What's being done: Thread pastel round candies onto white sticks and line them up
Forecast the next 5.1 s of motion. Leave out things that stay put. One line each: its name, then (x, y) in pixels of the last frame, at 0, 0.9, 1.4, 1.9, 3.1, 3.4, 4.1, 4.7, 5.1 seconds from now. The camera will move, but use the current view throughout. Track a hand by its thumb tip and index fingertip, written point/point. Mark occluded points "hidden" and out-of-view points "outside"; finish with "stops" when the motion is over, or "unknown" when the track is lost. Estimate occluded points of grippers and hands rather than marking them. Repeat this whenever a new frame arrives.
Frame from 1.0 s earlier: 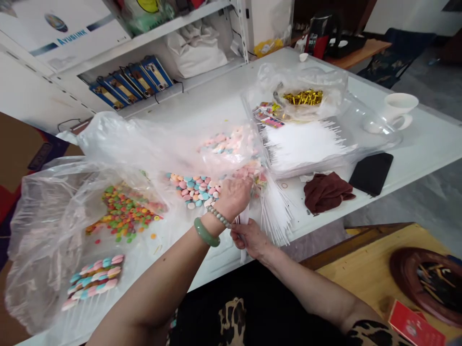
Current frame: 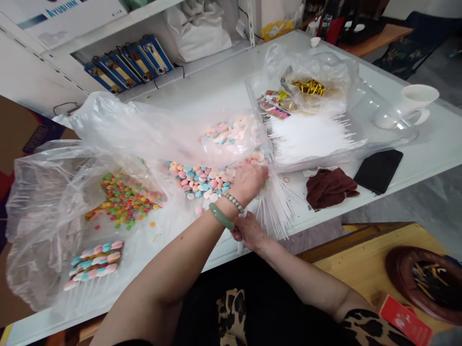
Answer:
bundle of white sticks: (241, 236) (230, 216) (231, 213) (232, 210) (264, 242) (264, 218) (278, 203) (226, 233) (211, 234)
white skewer stick: hidden hidden hidden (216, 213) hidden hidden (268, 200) (213, 238) (201, 242)
white and pink round candy: hidden hidden hidden hidden (194, 239) (199, 240) (214, 226) (199, 230) (183, 239)
left hand: (265, 174)/(262, 177) (196, 218)/(203, 215) (192, 208)/(195, 208) (211, 203)/(216, 202) (192, 239)/(197, 231) (198, 239)/(202, 232) (214, 227)/(215, 220) (196, 228)/(204, 221) (176, 237)/(189, 227)
right hand: (230, 220)/(233, 223) (217, 224)/(223, 220) (218, 221)/(224, 218) (219, 221)/(224, 218) (258, 252)/(258, 248) (256, 231)/(257, 227) (267, 214)/(268, 211) (223, 245)/(222, 248) (210, 248)/(213, 251)

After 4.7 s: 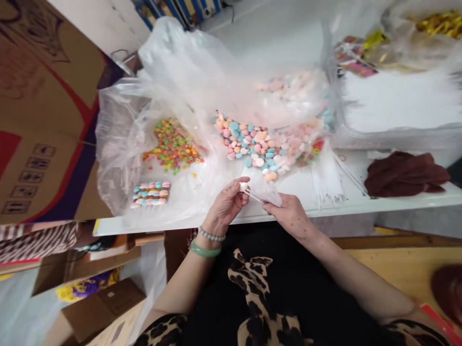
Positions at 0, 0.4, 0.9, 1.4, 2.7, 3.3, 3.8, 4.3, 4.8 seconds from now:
bundle of white sticks: (269, 195) (254, 193) (250, 194) (253, 187) (261, 190) (259, 190) (243, 196) (247, 199) (251, 197)
white skewer stick: (255, 197) (243, 198) (240, 200) (249, 195) (255, 195) (253, 194) (233, 202) (241, 204) (243, 205)
white and pink round candy: (244, 186) (228, 190) (229, 193) (242, 192) (249, 190) (249, 191) (232, 200) (239, 203) (240, 204)
green gummy candy: hidden hidden hidden hidden hidden hidden (211, 195) (227, 199) (237, 202)
orange gummy candy: hidden hidden hidden hidden hidden hidden (211, 202) (219, 200) (226, 198)
left hand: (242, 183)/(248, 180) (223, 187)/(233, 182) (228, 191)/(237, 185) (237, 194)/(239, 181) (209, 172)/(214, 171) (208, 172)/(214, 172) (210, 197)/(215, 195) (230, 201)/(230, 199) (223, 192)/(228, 192)
right hand: (265, 206)/(263, 208) (251, 205)/(253, 209) (247, 206)/(247, 208) (245, 195)/(249, 197) (249, 196)/(255, 194) (247, 196)/(254, 194) (237, 206)/(238, 208) (245, 207)/(244, 211) (247, 210)/(244, 211)

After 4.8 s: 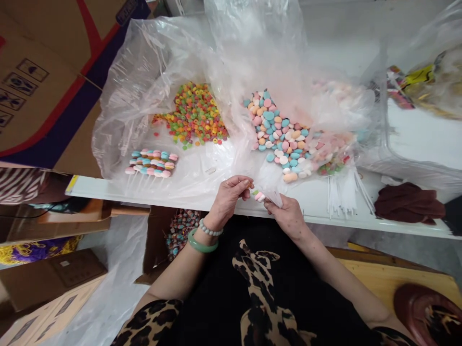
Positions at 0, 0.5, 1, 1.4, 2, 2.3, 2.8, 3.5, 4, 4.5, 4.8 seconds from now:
bundle of white sticks: (273, 192) (271, 193) (272, 196) (298, 185) (299, 184) (298, 183) (297, 183) (299, 184) (288, 187) (281, 188) (281, 189)
white skewer stick: (263, 198) (264, 199) (263, 198) (286, 187) (288, 186) (286, 186) (286, 186) (286, 186) (278, 190) (273, 192) (273, 192)
white and pink round candy: (260, 196) (261, 196) (260, 196) (284, 184) (285, 182) (284, 183) (284, 182) (284, 182) (275, 187) (270, 190) (271, 189)
green gummy candy: (256, 193) (257, 193) (270, 186) (280, 180) (283, 179) (282, 180) (283, 179) (283, 179) (273, 184) (267, 187) (268, 187)
orange gummy candy: (251, 186) (253, 184) (256, 190) (279, 178) (282, 177) (280, 176) (281, 176) (281, 176) (271, 182) (266, 185) (266, 185)
blue round candy: hidden hidden hidden hidden hidden hidden (268, 165) (265, 166) (262, 167) (259, 171) (263, 177)
left hand: (250, 180)/(252, 182) (253, 182)/(254, 187) (260, 188)/(256, 190) (279, 172)/(277, 173) (262, 163)/(265, 164) (268, 163)/(271, 163) (266, 162)/(268, 162) (262, 169)/(268, 165) (263, 161)/(264, 160) (260, 167)/(262, 166) (262, 171)/(266, 172)
right hand: (266, 204)/(262, 205) (268, 204)/(261, 203) (270, 205)/(266, 207) (283, 188)/(282, 189) (286, 189)/(286, 189) (285, 188)/(284, 187) (285, 188)/(285, 187) (286, 188)/(286, 188) (282, 193)/(277, 195) (277, 195)/(271, 197) (276, 194)/(273, 197)

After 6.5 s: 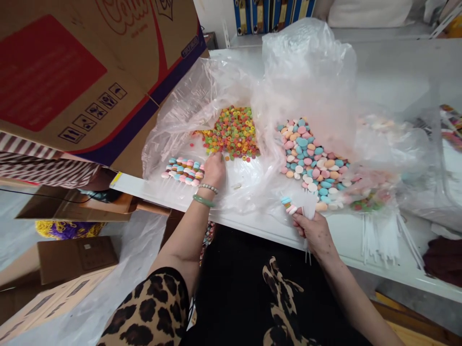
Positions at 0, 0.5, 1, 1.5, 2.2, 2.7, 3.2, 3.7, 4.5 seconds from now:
bundle of white sticks: (308, 211) (307, 210) (309, 211) (305, 213) (307, 219) (317, 220) (331, 222) (317, 225) (311, 227)
white skewer stick: (295, 213) (294, 213) (296, 214) (292, 217) (297, 223) (307, 224) (316, 224) (307, 227) (300, 225)
white and pink round candy: (292, 210) (291, 209) (293, 209) (289, 214) (294, 220) (304, 220) (313, 220) (304, 224) (297, 222)
green gummy candy: (289, 206) (289, 205) (290, 205) (285, 209) (290, 215) (300, 216) (309, 215) (300, 220) (294, 218)
orange gummy candy: (287, 204) (287, 204) (288, 204) (283, 207) (289, 213) (298, 215) (308, 214) (298, 217) (293, 216)
blue round candy: (285, 200) (286, 201) (286, 200) (281, 202) (286, 209) (296, 211) (306, 209) (296, 213) (290, 212)
green gummy candy: hidden hidden hidden (269, 187) (284, 202) (288, 201) (290, 203) (292, 206) (287, 206)
left hand: (220, 159)/(222, 158) (217, 159)/(221, 156) (217, 160)/(221, 160) (269, 184)/(269, 185) (286, 198)/(284, 202) (282, 198)/(283, 195) (285, 204)/(284, 207) (296, 203)/(288, 208) (294, 205)/(286, 210)
right hand: (293, 214)/(295, 215) (293, 214)/(295, 214) (294, 215)/(295, 215) (293, 220)/(291, 223) (297, 224)/(294, 227) (308, 226)/(304, 226) (316, 227)/(317, 228) (308, 229)/(304, 232) (306, 232)/(299, 232)

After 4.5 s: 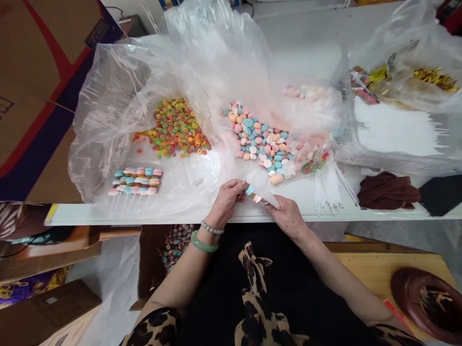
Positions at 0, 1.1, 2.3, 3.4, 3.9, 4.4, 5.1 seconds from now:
bundle of white sticks: (270, 199) (289, 187) (287, 186) (279, 192) stops
white skewer stick: (260, 200) (276, 193) (275, 192) (270, 196) (268, 196) (267, 196) (266, 193)
white and pink round candy: (257, 198) (273, 189) (272, 188) (268, 194) (265, 193) (265, 194) (263, 190)
green gummy candy: (254, 195) (272, 186) (271, 185) (265, 190) (263, 190) (263, 192) (259, 187)
orange gummy candy: (253, 194) (271, 185) (269, 184) (264, 189) (262, 189) (262, 191) (257, 186)
blue round candy: (250, 191) (267, 183) (266, 180) (259, 187) (259, 186) (258, 188) (256, 182)
green gummy candy: (245, 186) (267, 177) (265, 175) (256, 182) (256, 181) (256, 183) (252, 179)
left hand: (249, 183)/(245, 190) (246, 162)/(249, 162) (255, 164)/(257, 160) (258, 175)/(260, 177) (253, 172)/(256, 175) (253, 179)/(258, 183) (242, 168)/(252, 163)
right hand: (266, 205)/(261, 206) (277, 195)/(277, 195) (276, 194)/(276, 194) (272, 195)/(271, 200) (269, 195)/(268, 200) (270, 197)/(269, 199) (266, 196)/(265, 195)

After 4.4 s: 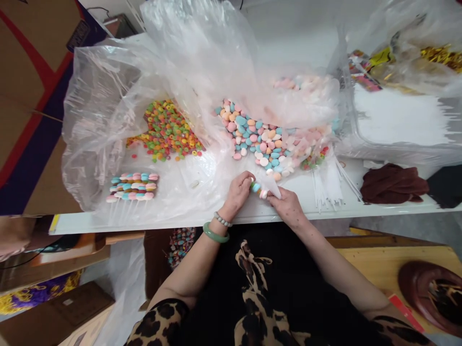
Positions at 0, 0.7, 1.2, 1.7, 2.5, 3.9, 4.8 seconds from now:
bundle of white sticks: (273, 188) (275, 188) (240, 192) (171, 210) (215, 197) (244, 197) (285, 174)
white skewer stick: (266, 195) (264, 192) (234, 194) (164, 193) (156, 197) stops
white and pink round candy: (263, 193) (262, 189) (232, 190) (165, 185) (158, 192) stops
blue round candy: (256, 187) (254, 182) (228, 182) (165, 177) (161, 183) stops
green gummy candy: (253, 183) (248, 179) (213, 185) hidden hidden hidden hidden
pale yellow round candy: (252, 179) (249, 173) (226, 173) (166, 171) (164, 174) stops
white skewer stick: hidden hidden hidden hidden hidden (235, 216) (280, 196)
left hand: (250, 179)/(255, 183) (236, 169)/(248, 162) (201, 173)/(213, 179) (134, 207)/(139, 201) (154, 206)/(161, 209) (221, 185)/(215, 195) (245, 156)/(249, 155)
right hand: (268, 196)/(267, 198) (263, 196)/(263, 195) (226, 199)/(230, 197) (152, 202)/(156, 195) (197, 198)/(205, 199) (232, 207)/(232, 211) (271, 184)/(272, 182)

